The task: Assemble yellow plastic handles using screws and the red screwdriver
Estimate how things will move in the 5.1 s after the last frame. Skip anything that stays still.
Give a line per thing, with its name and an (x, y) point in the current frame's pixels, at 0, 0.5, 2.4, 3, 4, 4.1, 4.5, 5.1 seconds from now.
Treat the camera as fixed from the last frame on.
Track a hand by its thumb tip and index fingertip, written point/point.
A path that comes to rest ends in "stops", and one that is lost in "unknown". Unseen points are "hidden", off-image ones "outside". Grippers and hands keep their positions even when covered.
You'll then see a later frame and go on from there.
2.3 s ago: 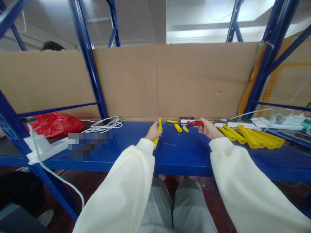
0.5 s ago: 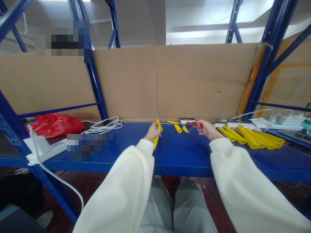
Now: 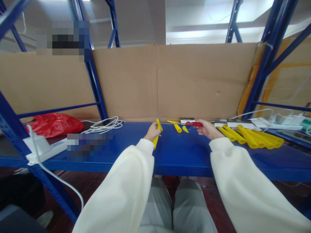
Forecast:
red screwdriver: (186, 124) (187, 124) (186, 125) (186, 126) (185, 125) (185, 125) (184, 132) (184, 130)
right hand: (194, 120)/(196, 122) (194, 119)/(197, 122) (195, 120)/(199, 124) (195, 120)/(198, 125) (191, 123)/(195, 124) (191, 125)/(194, 125) (186, 132)/(190, 135) (192, 136)/(192, 132)

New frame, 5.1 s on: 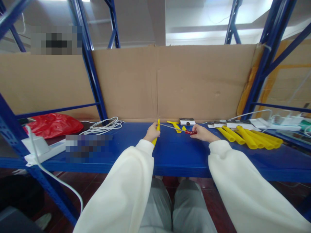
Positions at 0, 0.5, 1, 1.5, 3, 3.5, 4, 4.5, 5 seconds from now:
red screwdriver: (184, 131) (185, 131) (182, 138) stops
yellow plastic scraper handle: (157, 133) (158, 133) (160, 133) (166, 132) stops
left hand: (159, 133)/(159, 125) (160, 133)/(160, 125) (163, 133)/(163, 123) (168, 133)/(172, 123) stops
right hand: (191, 136)/(191, 132) (193, 134)/(190, 132) (186, 141)/(184, 138) (177, 131)/(176, 130) (181, 123)/(183, 127) (199, 128)/(198, 130) (197, 128)/(197, 128) (201, 130)/(195, 131) (199, 131)/(192, 130)

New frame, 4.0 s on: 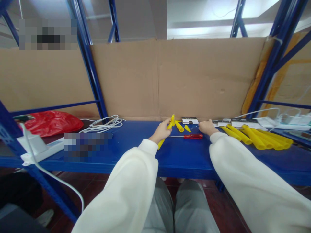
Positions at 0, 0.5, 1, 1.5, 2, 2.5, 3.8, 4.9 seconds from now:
yellow plastic scraper handle: (167, 130) (167, 130) (167, 130) (168, 130) (185, 129) (187, 128) (165, 126) (168, 131)
left hand: (171, 130)/(173, 119) (171, 130)/(173, 119) (171, 130)/(173, 119) (172, 130)/(174, 120) (190, 123)/(191, 121) (192, 123)/(194, 121) (163, 127)/(172, 118) (170, 132)/(180, 127)
right hand: (200, 126)/(199, 127) (204, 129)/(198, 129) (201, 130)/(194, 128) (201, 129)/(195, 128) (199, 122)/(195, 122) (201, 123)/(198, 122) (199, 132)/(199, 133) (196, 130)/(191, 131)

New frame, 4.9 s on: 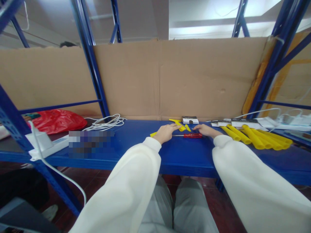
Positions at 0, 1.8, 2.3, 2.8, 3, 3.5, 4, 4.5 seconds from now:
right hand: (197, 130)/(191, 130) (199, 125)/(203, 126) (198, 127)/(204, 127) (204, 125)/(204, 125) (196, 122)/(194, 120) (188, 125)/(180, 123) (190, 125)/(190, 121) (189, 129)/(188, 126)

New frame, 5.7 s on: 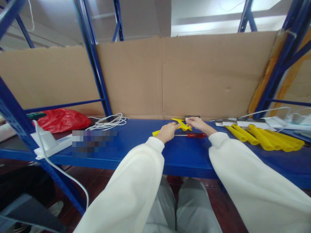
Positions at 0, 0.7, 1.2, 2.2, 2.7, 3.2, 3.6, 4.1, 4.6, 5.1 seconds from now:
yellow plastic scraper handle: (174, 128) (183, 119) (174, 123) (174, 123) (176, 124) stops
yellow scraper with card sleeve: (258, 134) (258, 134) (258, 134) (258, 134) (258, 134) (258, 134) (258, 134) (258, 133) (226, 121) (192, 109)
left hand: (173, 129)/(181, 125) (177, 126)/(180, 117) (174, 125)/(176, 125) (180, 130)/(177, 121) (181, 130)/(180, 124) unknown
right hand: (185, 120)/(185, 124) (198, 112)/(197, 111) (200, 117)/(200, 116) (200, 119)/(198, 118) (199, 120)/(198, 118) (199, 120)/(197, 119) (218, 123)/(220, 122) (244, 129)/(244, 127) unknown

